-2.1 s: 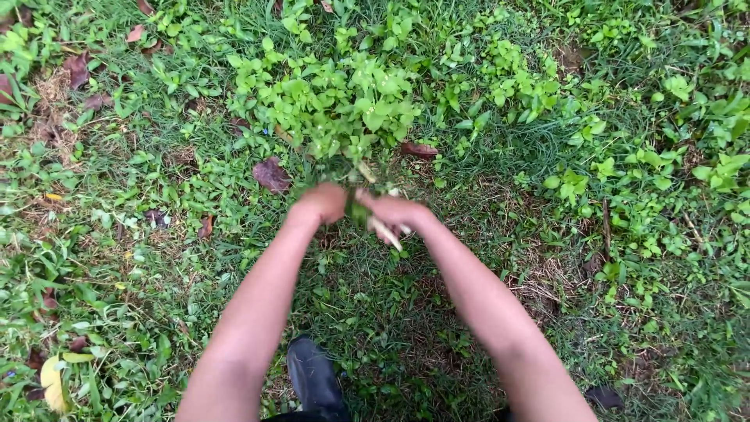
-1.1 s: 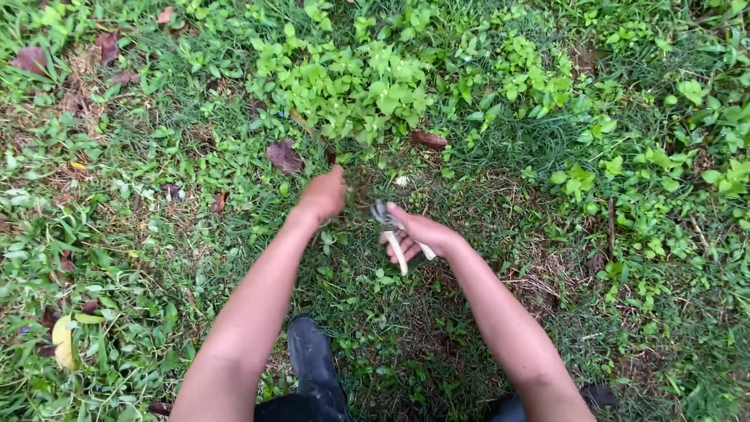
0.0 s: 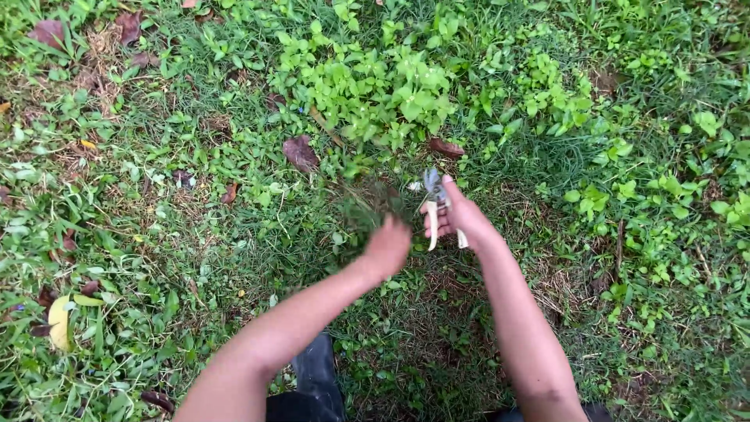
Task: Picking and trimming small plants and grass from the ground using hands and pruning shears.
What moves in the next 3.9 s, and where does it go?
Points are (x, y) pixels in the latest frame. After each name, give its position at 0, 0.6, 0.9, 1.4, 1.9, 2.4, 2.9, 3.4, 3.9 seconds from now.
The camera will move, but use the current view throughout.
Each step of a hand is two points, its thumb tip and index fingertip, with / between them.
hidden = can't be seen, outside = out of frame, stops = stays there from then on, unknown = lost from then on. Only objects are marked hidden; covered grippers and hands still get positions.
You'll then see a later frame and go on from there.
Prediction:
pruning shears with cream handles: (437, 200) (420, 216) (385, 206) (373, 190) (362, 192) (364, 211) (358, 214) (350, 254) (409, 196)
small handful of grass: hidden hidden (357, 171) (353, 168) (344, 170) (332, 175) (329, 174) (332, 175) (316, 252)
left hand: (390, 251)/(398, 238) (360, 176)/(349, 157) (339, 171)/(341, 159) (337, 176)/(339, 169) (335, 169)/(331, 169) (320, 171)/(317, 170) (317, 173)/(314, 170) (318, 166)/(307, 153) (317, 257)/(313, 256)
right hand: (447, 177)/(422, 212) (429, 192)/(407, 227) (387, 178)/(377, 216) (363, 156)/(365, 195) (357, 157)/(351, 196) (360, 180)/(353, 222) (354, 180)/(351, 225) (329, 234)/(355, 268) (413, 169)/(396, 208)

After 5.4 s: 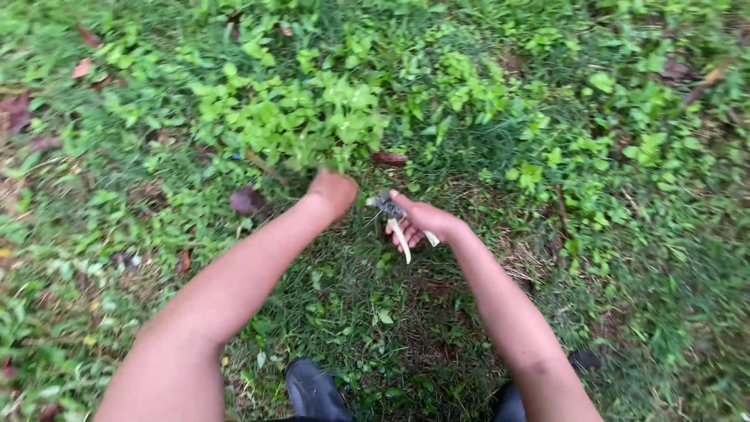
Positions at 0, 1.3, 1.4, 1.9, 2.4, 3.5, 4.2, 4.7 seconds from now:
pruning shears with cream handles: (396, 218) (451, 174) (464, 167) (546, 236) (542, 218) (512, 190) (519, 185) (550, 210)
left hand: (344, 194)/(344, 188) (439, 141)/(441, 139) (479, 137)/(480, 138) (533, 199)/(544, 173) (549, 193)/(542, 188) (501, 157)/(515, 147) (496, 156)/(505, 149) (507, 192)/(504, 194)
right hand: (395, 192)/(389, 232) (453, 162)/(443, 166) (465, 159)/(450, 159) (568, 224)/(528, 235) (561, 208)/(524, 219) (531, 177)/(496, 195) (539, 166)/(506, 184) (567, 197)/(529, 216)

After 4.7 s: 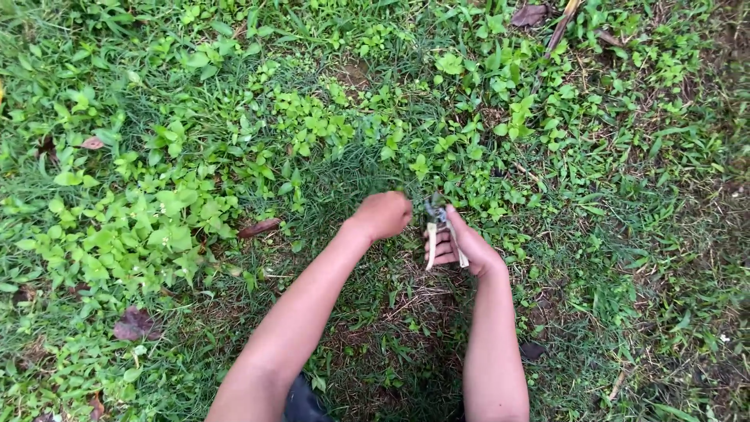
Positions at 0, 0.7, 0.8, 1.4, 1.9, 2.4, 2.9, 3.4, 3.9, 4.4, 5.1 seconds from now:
pruning shears with cream handles: (439, 225) (417, 199) (418, 195) (408, 202) (402, 196) (399, 200) (400, 196) (403, 207) (401, 212) (427, 205) (414, 189)
left hand: (394, 222)/(394, 222) (391, 176)/(394, 166) (387, 177)/(391, 166) (382, 177)/(385, 167) (379, 170)/(380, 166) (381, 167)/(382, 168) (369, 159)/(367, 161) (366, 161)/(362, 162) (357, 163)/(354, 164) (400, 173)/(393, 166) (384, 171)/(390, 163)
right hand: (448, 208)/(424, 237) (423, 172)/(406, 205) (424, 174)/(410, 206) (417, 181)/(402, 213) (408, 169)/(392, 201) (407, 174)/(387, 208) (404, 170)/(385, 206) (409, 179)/(391, 218) (406, 184)/(396, 222) (437, 179)/(417, 215) (418, 162)/(403, 198)

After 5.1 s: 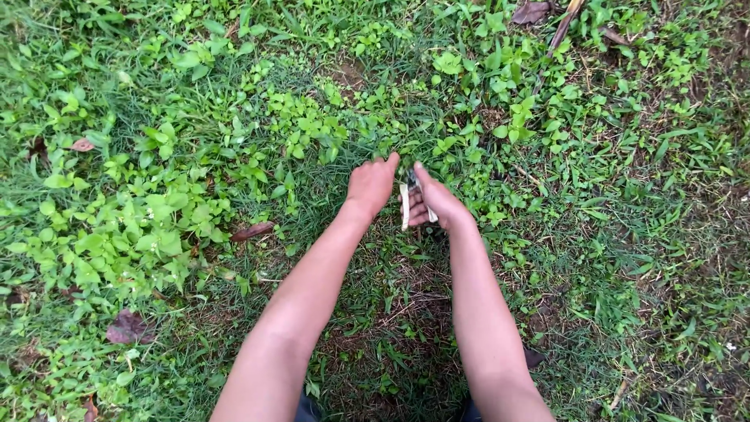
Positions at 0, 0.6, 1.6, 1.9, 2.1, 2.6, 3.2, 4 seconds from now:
pruning shears with cream handles: (412, 191) (401, 189) (399, 182) (400, 180) (401, 213) (423, 195) (397, 187) (432, 189)
bunch of leafy weeds and grass: hidden hidden hidden hidden hidden (351, 136) (357, 137) (315, 149)
left hand: (382, 173)/(388, 165) (370, 169)/(375, 161) (369, 159)/(366, 158) (365, 160)/(361, 159) (356, 159)/(356, 159) (370, 170)/(356, 152) (355, 161)/(354, 151) (300, 175)/(289, 170)
right hand: (417, 164)/(402, 200) (405, 161)/(390, 196) (402, 150)/(390, 192) (402, 152)/(398, 189) (397, 182)/(402, 222) (428, 169)/(413, 208) (397, 159)/(398, 196) (437, 161)/(422, 202)

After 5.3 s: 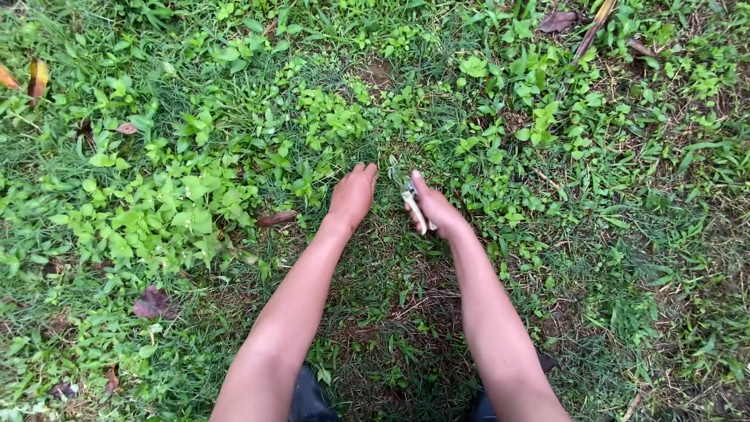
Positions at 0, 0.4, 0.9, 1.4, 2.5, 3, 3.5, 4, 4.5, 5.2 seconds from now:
pruning shears with cream handles: (410, 197) (394, 194) (393, 203) (432, 214) (406, 218) (397, 211) (388, 196) (412, 248) (403, 210) (382, 206)
handful of green grass clippings: (382, 171) (379, 171) (377, 175) (314, 165) hidden hidden hidden hidden hidden hidden
left hand: (374, 177)/(372, 174) (373, 177)/(371, 176) (371, 178)/(370, 179) (331, 187)/(333, 185) (371, 190)/(372, 187) (366, 189)/(368, 184) (353, 183)/(353, 180) (359, 181)/(358, 166) stops
right hand: (416, 173)/(407, 208) (397, 167)/(385, 203) (396, 177)/(384, 217) (441, 192)/(424, 229) (412, 194)/(404, 230) (400, 189)/(395, 225) (389, 166)/(380, 205) (401, 227)/(413, 267) (405, 185)/(397, 226) (382, 180)/(376, 222)

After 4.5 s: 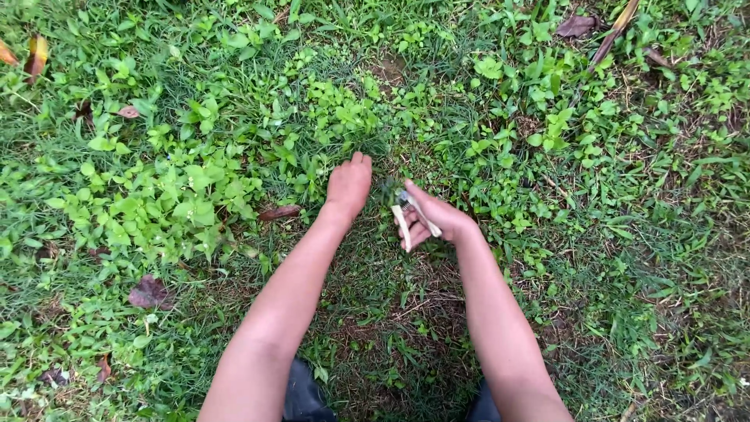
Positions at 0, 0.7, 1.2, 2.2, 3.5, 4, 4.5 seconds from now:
pruning shears with cream handles: (405, 207) (384, 202) (391, 211) (440, 202) (398, 228) (393, 216) (385, 225)
leafy weed sprig: hidden (373, 179) (369, 190) (354, 318) (330, 331) stops
left hand: (360, 177)/(363, 167) (358, 172)/(361, 166) (344, 174)/(349, 163) (371, 313)/(361, 304) (351, 191)/(358, 182) (346, 191)/(353, 179) (357, 193)/(355, 191)
right hand: (409, 182)/(399, 224) (386, 176)/(378, 218) (390, 188)/(386, 231) (440, 176)/(433, 218) (402, 203)/(394, 244) (398, 193)/(391, 231) (386, 200)/(382, 241)

